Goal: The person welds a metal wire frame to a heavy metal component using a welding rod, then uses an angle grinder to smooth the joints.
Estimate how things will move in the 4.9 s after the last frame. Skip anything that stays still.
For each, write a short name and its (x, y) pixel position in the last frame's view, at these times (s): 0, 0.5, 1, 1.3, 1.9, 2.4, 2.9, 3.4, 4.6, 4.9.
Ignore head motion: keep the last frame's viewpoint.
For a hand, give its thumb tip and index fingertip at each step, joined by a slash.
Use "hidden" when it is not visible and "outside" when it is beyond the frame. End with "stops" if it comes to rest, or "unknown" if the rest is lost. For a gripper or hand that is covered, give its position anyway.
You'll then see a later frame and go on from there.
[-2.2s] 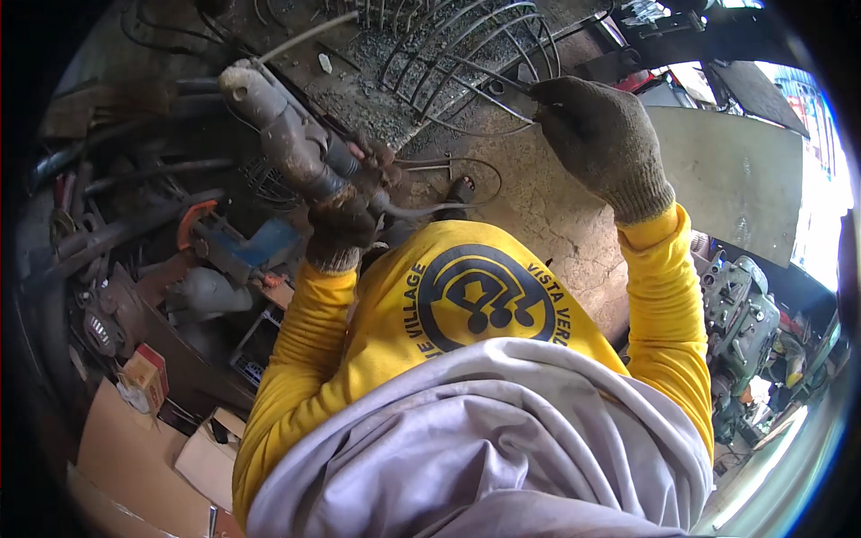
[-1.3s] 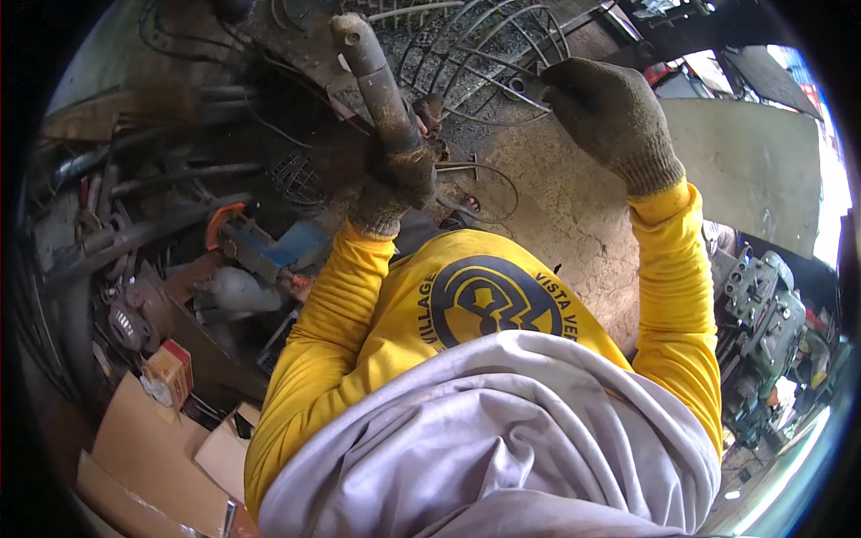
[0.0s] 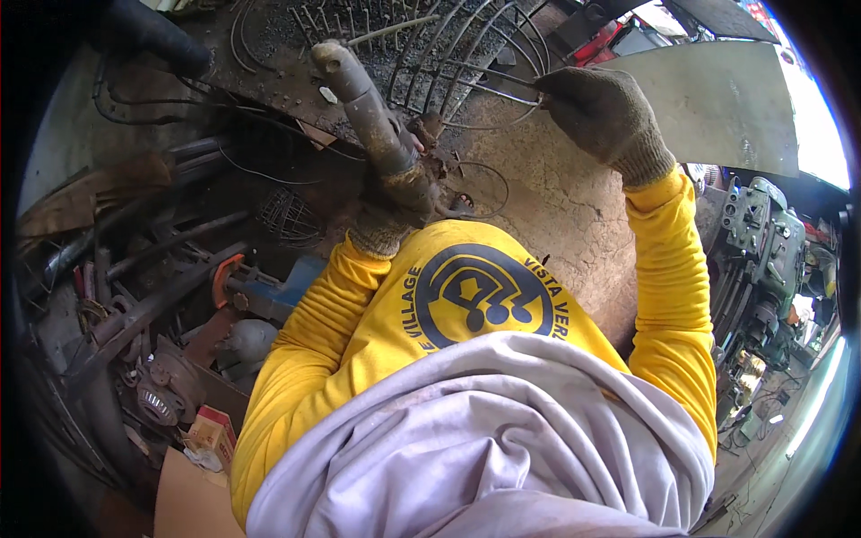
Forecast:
welding electrode holder: (375, 121) (357, 149) (398, 139) (410, 136) (389, 146) (403, 148) (403, 151) (408, 145) (413, 140) (414, 138)
short thin metal rod: (491, 71) (524, 77) (537, 73) (535, 69) (526, 66) stops
left hand: (376, 144)/(404, 138) (368, 190)/(395, 175) (375, 169)/(413, 174) (384, 177)/(412, 165) (355, 182)/(394, 172) (420, 194)/(418, 187) (413, 187)/(418, 186) (418, 188)/(419, 183) (430, 189)/(428, 182) (442, 193)/(433, 181)
right hand: (552, 99)/(544, 83) (586, 109)/(578, 94) (597, 105)/(589, 89) (590, 98)/(581, 85) (586, 99)/(575, 80) (583, 99)/(576, 84) stops

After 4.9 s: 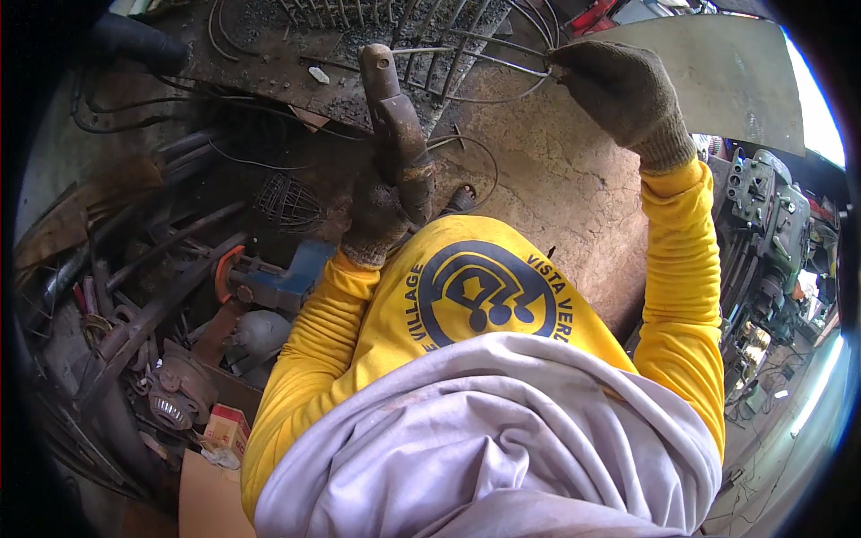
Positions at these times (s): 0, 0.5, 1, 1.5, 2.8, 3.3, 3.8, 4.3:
left hand: (428, 176)/(420, 163) (429, 176)/(422, 162) (413, 176)/(417, 160) (408, 175)/(410, 154) (394, 164)/(407, 139) (416, 168)/(410, 134) (405, 171)/(410, 138) (401, 161)/(402, 126)
right hand: (568, 72)/(557, 55) (566, 72)/(556, 55) (578, 76)/(577, 59) (567, 72)/(565, 52) (565, 71)/(553, 53) (565, 71)/(555, 50) (580, 71)/(578, 61) (573, 77)/(574, 75)

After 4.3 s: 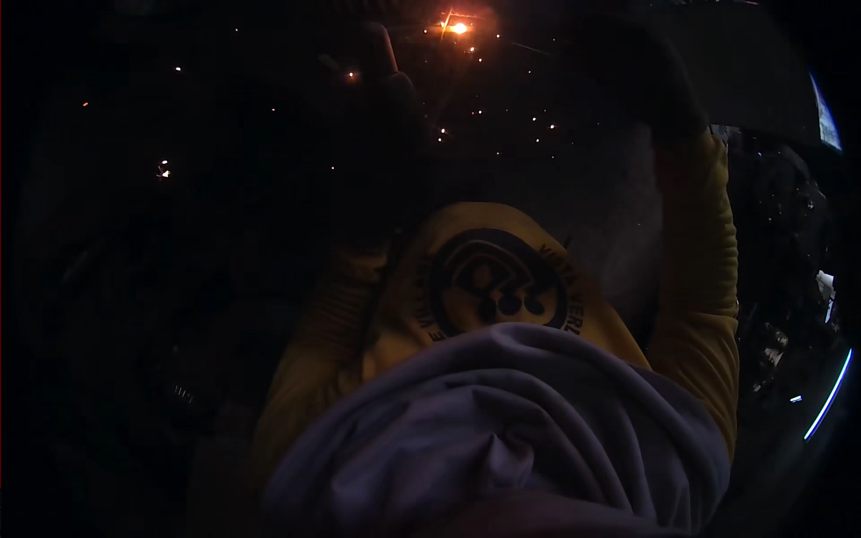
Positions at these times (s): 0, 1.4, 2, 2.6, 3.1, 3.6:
welding electrode holder: (400, 94) (394, 118) (348, 127) (341, 132) (333, 133) (324, 127)
short thin metal rod: hidden hidden (501, 27) (504, 34) (471, 91) (407, 147)
left hand: (405, 143)/(407, 108) (404, 161)/(412, 137) (368, 159)/(376, 158) (383, 173)/(370, 155) (332, 177)/(361, 160) (348, 156)/(365, 150)
right hand: (578, 51)/(579, 49) (567, 48)/(576, 50) (561, 50)/(557, 39) (570, 68)/(555, 45) (534, 130)/(526, 116) (448, 182)/(440, 162)

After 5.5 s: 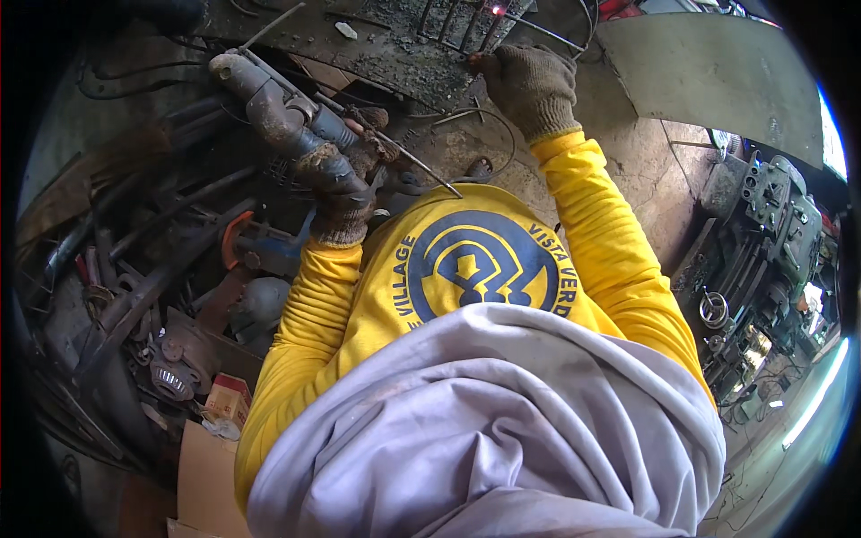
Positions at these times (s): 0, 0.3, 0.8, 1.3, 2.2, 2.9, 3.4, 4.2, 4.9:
welding electrode holder: (285, 118) (282, 112) (277, 144) (273, 168) (267, 151) (281, 102) (281, 71) hidden hidden
short thin metal rod: (390, 145) (392, 141) (382, 161) (357, 194) (367, 168) (391, 112) outside hidden hidden
left hand: (354, 149)/(346, 127) (355, 153)/(344, 125) (327, 162)/(345, 146) (323, 201)/(306, 184) (317, 188)/(324, 152) (376, 132)/(373, 111) (329, 116)/(316, 90) outside (458, 18)/(440, 7)
right hand: (469, 59)/(496, 70) (483, 60)/(504, 61) (511, 166)/(519, 144) (419, 92)/(426, 73) (416, 42)/(441, 39) (467, 154)/(453, 142) outside outside unknown

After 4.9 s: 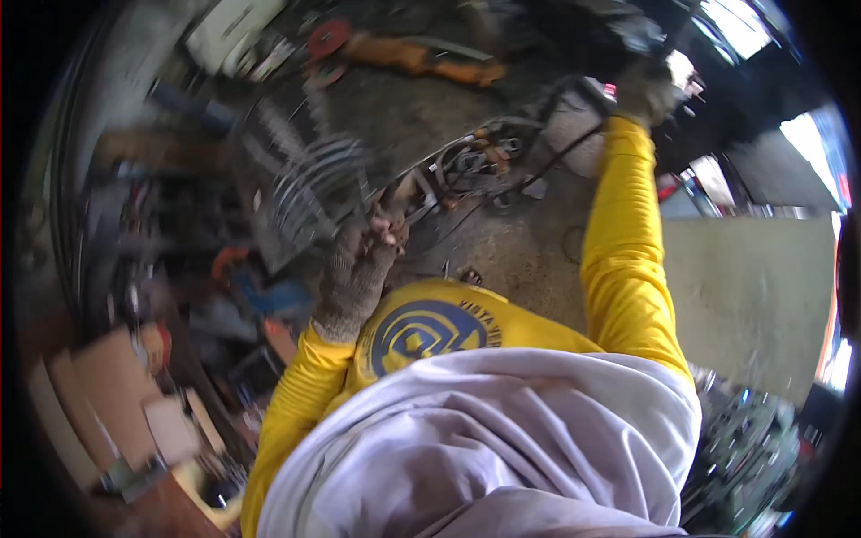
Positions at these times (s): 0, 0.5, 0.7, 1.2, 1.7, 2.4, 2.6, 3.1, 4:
welding electrode holder: (666, 51) (671, 66) (658, 72) (637, 81) hidden hidden hidden hidden hidden
orange angle grinder: (397, 55) (397, 55) (397, 55) (397, 55) (395, 56) (180, 206) (247, 246) (379, 363) (386, 355)
left hand: (394, 239)/(391, 224) (314, 269)/(304, 260) (309, 266)/(301, 256) (295, 298)/(297, 291) (331, 349)/(331, 346) (315, 302)/(307, 279) (352, 345)/(360, 268) (323, 419)/(374, 380) (316, 398)/(359, 365)
right hand: (635, 56)/(660, 67) (636, 70)/(658, 82) (629, 79)/(662, 86) (532, 79)/(564, 62) (467, 87)/(471, 78) (437, 158)/(450, 142) (433, 309)/(452, 294) (353, 449)/(372, 424) (338, 434)/(369, 408)

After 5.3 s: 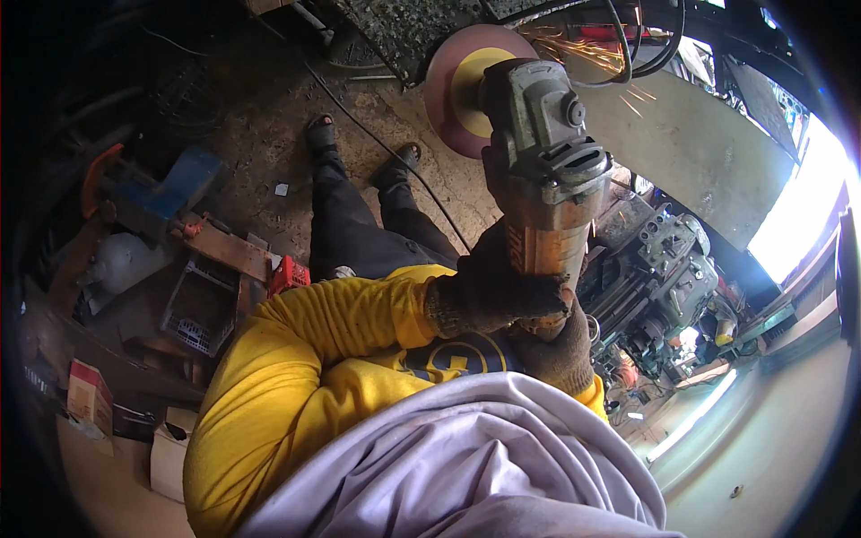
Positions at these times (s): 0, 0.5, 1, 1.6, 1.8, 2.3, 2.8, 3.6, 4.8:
orange angle grinder: (545, 192) (539, 187) (540, 190) (537, 189) (533, 189) (531, 187) (527, 185) (522, 181) (517, 177)
left hand: (564, 298)/(568, 230) (565, 301)/(565, 222) (558, 301)/(559, 226) (556, 300)/(555, 227) (552, 298)/(548, 224) (553, 297)/(548, 224) (550, 295)/(547, 224) (547, 293)/(553, 224) (550, 293)/(557, 219)

